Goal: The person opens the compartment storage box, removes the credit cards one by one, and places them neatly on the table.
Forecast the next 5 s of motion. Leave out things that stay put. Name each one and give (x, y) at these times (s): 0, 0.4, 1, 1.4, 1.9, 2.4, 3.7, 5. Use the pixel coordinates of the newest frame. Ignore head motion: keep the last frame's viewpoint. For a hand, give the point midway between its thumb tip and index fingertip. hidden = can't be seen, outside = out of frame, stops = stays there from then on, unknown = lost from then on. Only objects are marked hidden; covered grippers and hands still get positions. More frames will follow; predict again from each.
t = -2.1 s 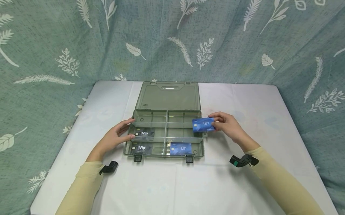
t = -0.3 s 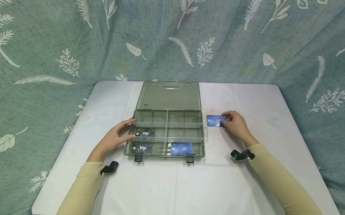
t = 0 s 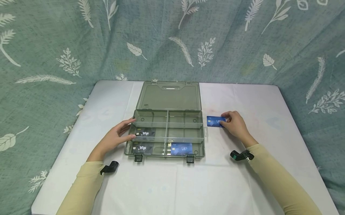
right hand: (215, 119) (215, 118) (216, 118) (214, 119) (208, 121) (199, 125) (186, 144) (181, 145)

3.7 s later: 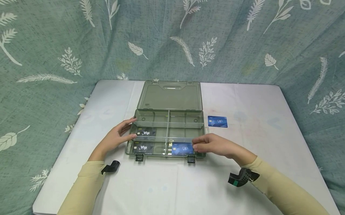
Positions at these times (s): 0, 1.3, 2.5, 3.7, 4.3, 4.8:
blue VIP card: (183, 149) (178, 149) (178, 148) (172, 146) (173, 146) (175, 147)
right hand: (187, 144) (182, 145) (183, 142) (171, 139) (167, 142) (171, 142)

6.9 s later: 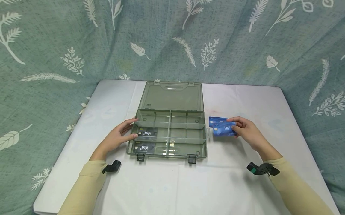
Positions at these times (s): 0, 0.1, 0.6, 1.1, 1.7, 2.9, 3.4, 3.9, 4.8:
blue VIP card: (225, 129) (228, 128) (238, 124) stops
right hand: (222, 123) (226, 122) (235, 119) (236, 119) (234, 121) (236, 121) (230, 122) (222, 123) (203, 126)

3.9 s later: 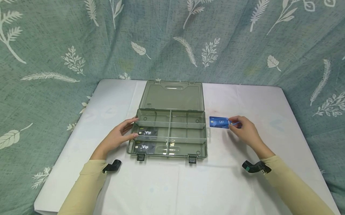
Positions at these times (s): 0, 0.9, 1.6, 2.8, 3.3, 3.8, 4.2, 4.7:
right hand: (223, 123) (204, 125) (185, 127) (154, 124) (146, 126) (145, 128) stops

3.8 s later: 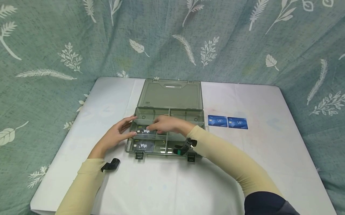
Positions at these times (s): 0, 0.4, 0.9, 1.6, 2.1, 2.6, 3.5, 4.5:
black VIP card: (146, 131) (146, 131) (145, 131) (144, 130) (142, 128) (142, 128) (142, 128) (153, 127)
right hand: (143, 126) (143, 126) (142, 127) (144, 123) (142, 121) (139, 122) (139, 125) (151, 123)

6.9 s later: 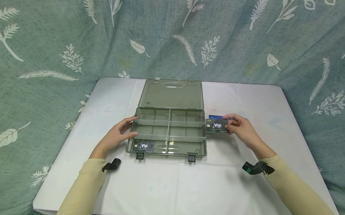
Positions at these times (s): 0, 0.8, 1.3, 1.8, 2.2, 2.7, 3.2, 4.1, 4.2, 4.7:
black VIP card: (217, 126) (218, 134) stops
right hand: (217, 122) (218, 131) (218, 131) (218, 132) (218, 131) (219, 130) (215, 128) (194, 127) (192, 127) (177, 129)

